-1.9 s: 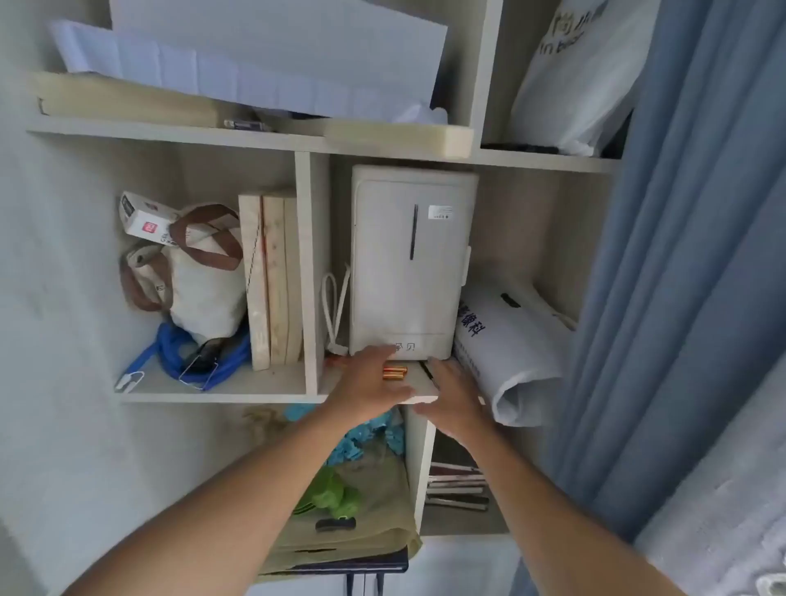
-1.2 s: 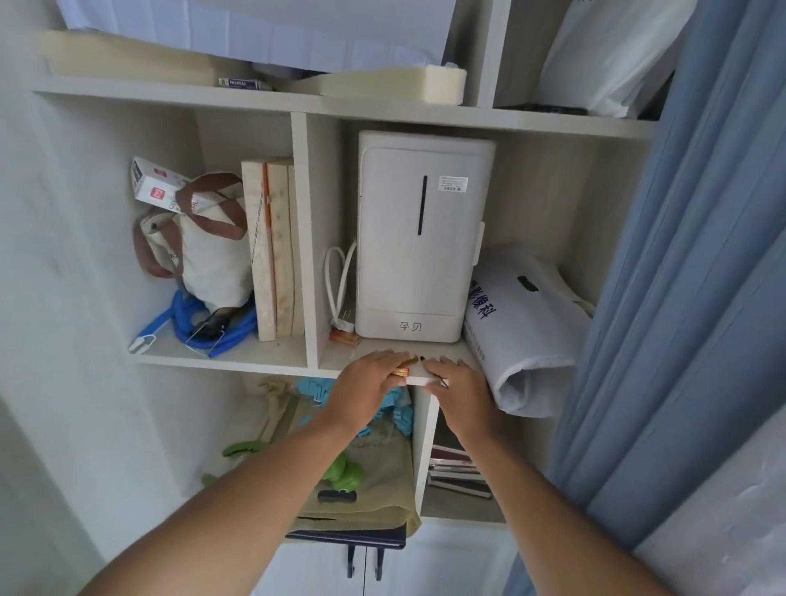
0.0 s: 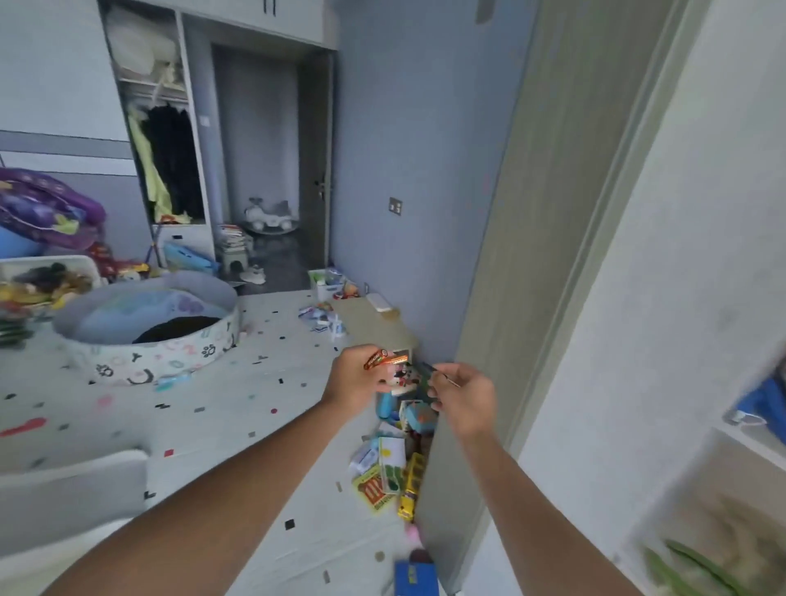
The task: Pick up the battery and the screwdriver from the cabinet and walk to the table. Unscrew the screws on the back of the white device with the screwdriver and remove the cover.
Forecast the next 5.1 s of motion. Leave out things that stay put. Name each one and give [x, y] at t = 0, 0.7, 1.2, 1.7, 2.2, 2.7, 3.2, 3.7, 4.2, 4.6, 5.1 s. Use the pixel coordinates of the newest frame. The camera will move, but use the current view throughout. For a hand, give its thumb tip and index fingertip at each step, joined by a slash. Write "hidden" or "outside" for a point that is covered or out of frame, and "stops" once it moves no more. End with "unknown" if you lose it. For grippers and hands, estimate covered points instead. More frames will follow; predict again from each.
orange and gold battery: [382, 361] [282, 301] [291, 264] [308, 247] [331, 247] [352, 262] [365, 295] [363, 302] [362, 299] stops
orange and gold battery: [397, 358] [292, 300] [298, 266] [314, 251] [335, 253] [355, 269] [367, 302] [364, 310] [364, 308] [364, 308] [373, 306]
small black-handled screwdriver: [442, 375] [312, 294] [310, 263] [323, 251] [341, 250] [360, 264] [373, 295] [372, 301] [376, 301] [384, 298] [388, 298]
left hand: [387, 373]/[392, 370] [286, 302]/[288, 304] [293, 267]/[293, 269] [310, 255]/[309, 252] [330, 253]/[331, 254] [353, 269]/[353, 270] [365, 302]/[366, 303] [362, 311]/[366, 309] stops
right hand: [436, 379]/[433, 375] [311, 299]/[308, 294] [311, 268]/[308, 263] [324, 256]/[323, 252] [341, 254]/[341, 252] [360, 267]/[360, 266] [372, 298]/[373, 296] [370, 303]/[372, 302] [376, 302]/[377, 302] [384, 299]/[384, 299] [388, 296]/[389, 298]

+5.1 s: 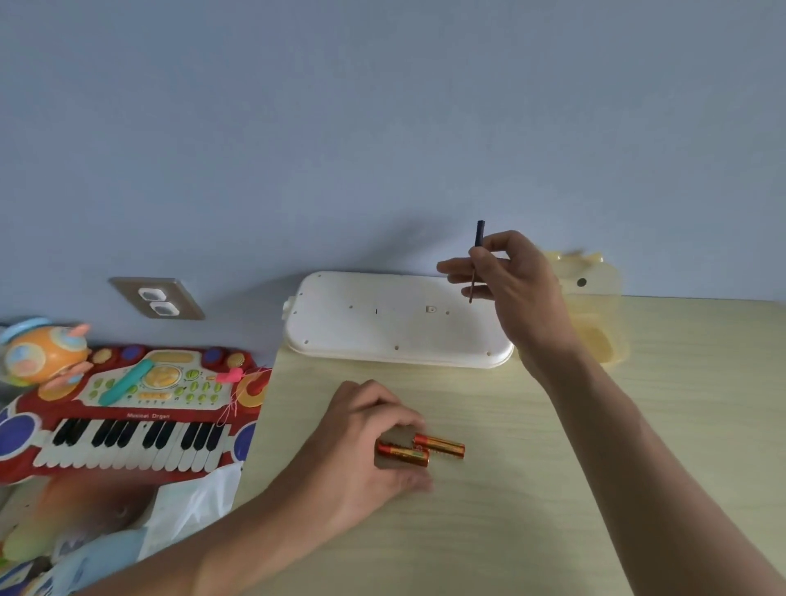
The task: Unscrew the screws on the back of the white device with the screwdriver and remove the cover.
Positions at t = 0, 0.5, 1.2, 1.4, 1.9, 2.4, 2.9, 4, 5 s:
orange and gold battery: [403, 455] [412, 387] stops
small black-handled screwdriver: [475, 261] [444, 271] [440, 279] [440, 281] [438, 278] [436, 281] [435, 282] [459, 273] [463, 294]
left hand: [441, 490]/[434, 424] [419, 255]/[412, 237] [445, 253]/[454, 247] [446, 258]/[449, 251] [456, 266]/[445, 261] [453, 263]/[452, 255] [443, 263]/[450, 253] [433, 303]/[425, 277] [428, 337]/[435, 312]
right hand: [482, 249]/[474, 255] [447, 262]/[446, 267] [448, 270]/[443, 272] [444, 275]/[436, 273] [434, 277]/[435, 276] [435, 284]/[436, 289] [440, 286]/[427, 280] [458, 273]/[450, 280] [464, 294]/[457, 308]

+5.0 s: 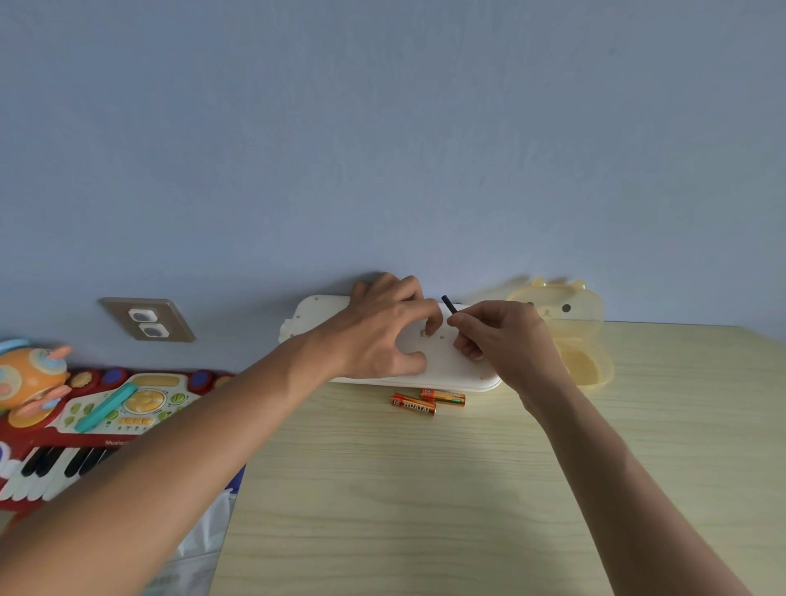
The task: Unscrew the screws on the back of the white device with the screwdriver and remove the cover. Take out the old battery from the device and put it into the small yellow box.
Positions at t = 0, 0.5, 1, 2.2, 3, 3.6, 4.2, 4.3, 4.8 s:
small black-handled screwdriver: [457, 316] [457, 316] [455, 327] [509, 470] stops
white battery cover: [409, 335] [408, 327] [395, 315] [341, 474] stops
red battery: hidden hidden hidden [393, 329] [400, 328] [391, 315] [429, 312] stops
left hand: [423, 358]/[430, 334] [415, 348]/[430, 327] [417, 332]/[424, 303] [368, 356]/[359, 331] [384, 342]/[413, 328] [404, 303]/[401, 299] [402, 345]/[394, 327] [398, 347]/[394, 331] [402, 336]/[391, 331]
right hand: [458, 316]/[451, 330] [461, 316]/[451, 330] [456, 329]/[450, 335] [469, 393]/[478, 376] [421, 362]/[433, 330] [418, 356]/[427, 307] [432, 325]/[429, 325] stops

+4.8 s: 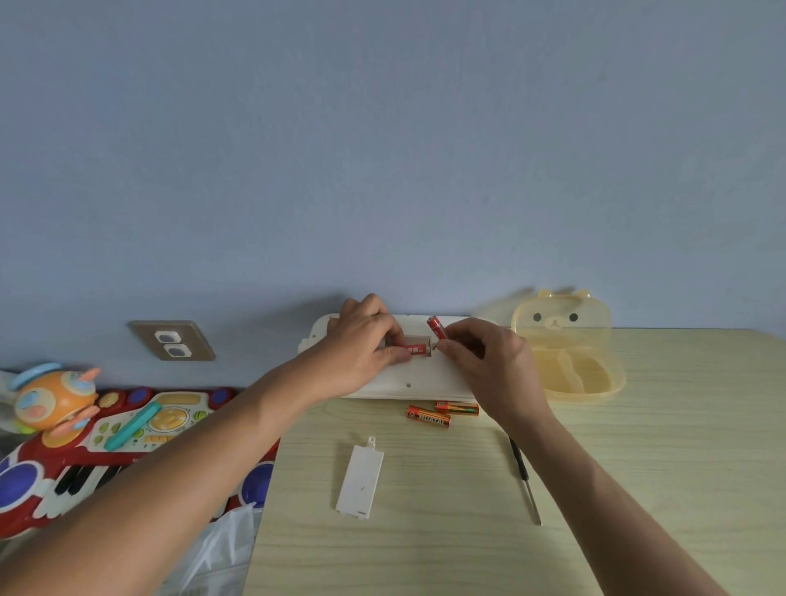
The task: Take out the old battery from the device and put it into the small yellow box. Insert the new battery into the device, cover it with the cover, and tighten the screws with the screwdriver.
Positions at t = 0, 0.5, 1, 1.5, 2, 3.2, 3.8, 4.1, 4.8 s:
orange and gold battery: [429, 417] [429, 417] [429, 417] [429, 417] [429, 417] hidden [427, 413] [425, 415] [403, 356]
orange and gold battery: [457, 408] [457, 408] [457, 408] [457, 408] [457, 408] [457, 408] [457, 408] [448, 403] [460, 376]
red battery: [438, 328] [497, 315] [565, 368] [562, 373] [560, 378] hidden hidden hidden hidden
red battery: [413, 349] [464, 329] [550, 369] [543, 376] [543, 375] hidden hidden hidden hidden
left hand: [413, 349]/[403, 344] [465, 328]/[464, 322] [553, 361]/[551, 348] [544, 365]/[552, 360] [564, 399]/[527, 291] [567, 379]/[549, 340] [444, 429]/[438, 403] [427, 438]/[430, 406] [400, 365]/[398, 353]
right hand: [443, 342]/[441, 339] [498, 328]/[493, 324] [558, 371]/[565, 369] [552, 373]/[564, 391] [579, 386]/[624, 317] [590, 364]/[611, 329] [475, 432]/[474, 404] [466, 444]/[462, 411] [464, 387]/[467, 384]

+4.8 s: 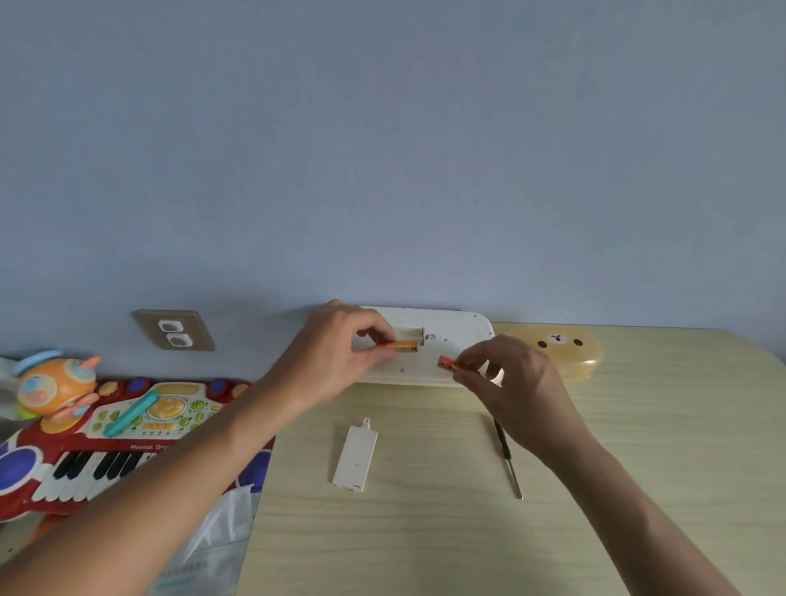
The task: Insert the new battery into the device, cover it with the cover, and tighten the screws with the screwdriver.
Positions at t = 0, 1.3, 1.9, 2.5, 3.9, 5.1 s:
orange and gold battery: [452, 365] [438, 321] [407, 311] [400, 335] [398, 335] [405, 333]
white battery cover: [355, 457] [355, 457] [355, 457] [355, 457] [355, 457] [387, 388]
left hand: [396, 353]/[394, 342] [397, 337]/[407, 327] [399, 328]/[400, 317] [404, 349]/[401, 320] [403, 348]/[399, 322] [389, 393]/[409, 370]
right hand: [455, 374]/[458, 371] [439, 327]/[441, 327] [405, 315]/[410, 312] [410, 335]/[410, 333] [410, 345]/[399, 341] [427, 358]/[440, 314]

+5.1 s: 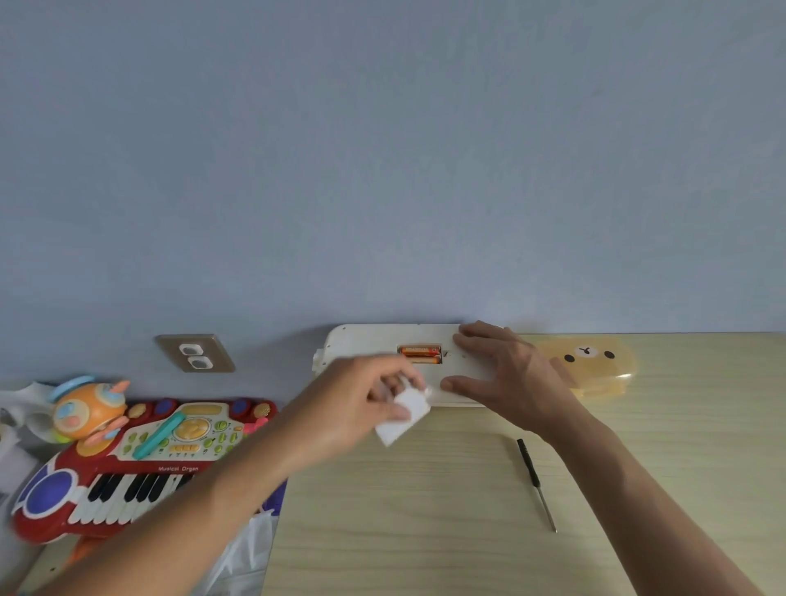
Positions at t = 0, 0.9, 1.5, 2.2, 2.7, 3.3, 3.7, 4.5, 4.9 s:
small black-handled screwdriver: [537, 484] [537, 484] [537, 484] [537, 484] [537, 484] [537, 484] [537, 484] [537, 484] [524, 450]
white battery cover: [402, 412] [421, 350] [420, 349] [414, 352] [413, 353] [411, 356] [417, 357] stops
left hand: [405, 416]/[425, 392] [428, 336]/[444, 339] [419, 339]/[437, 333] [401, 378]/[408, 326] [404, 372]/[409, 321] [402, 369]/[410, 338] [404, 366]/[409, 351] [429, 370]/[427, 333] [448, 380]/[433, 328]
right hand: [444, 377]/[457, 329] [444, 380]/[453, 332] [443, 357]/[446, 351] [446, 360]/[443, 360] [447, 351]/[441, 353] [445, 358]/[440, 362] [457, 363]/[447, 358] [508, 429]/[537, 430] [520, 448]/[542, 459]

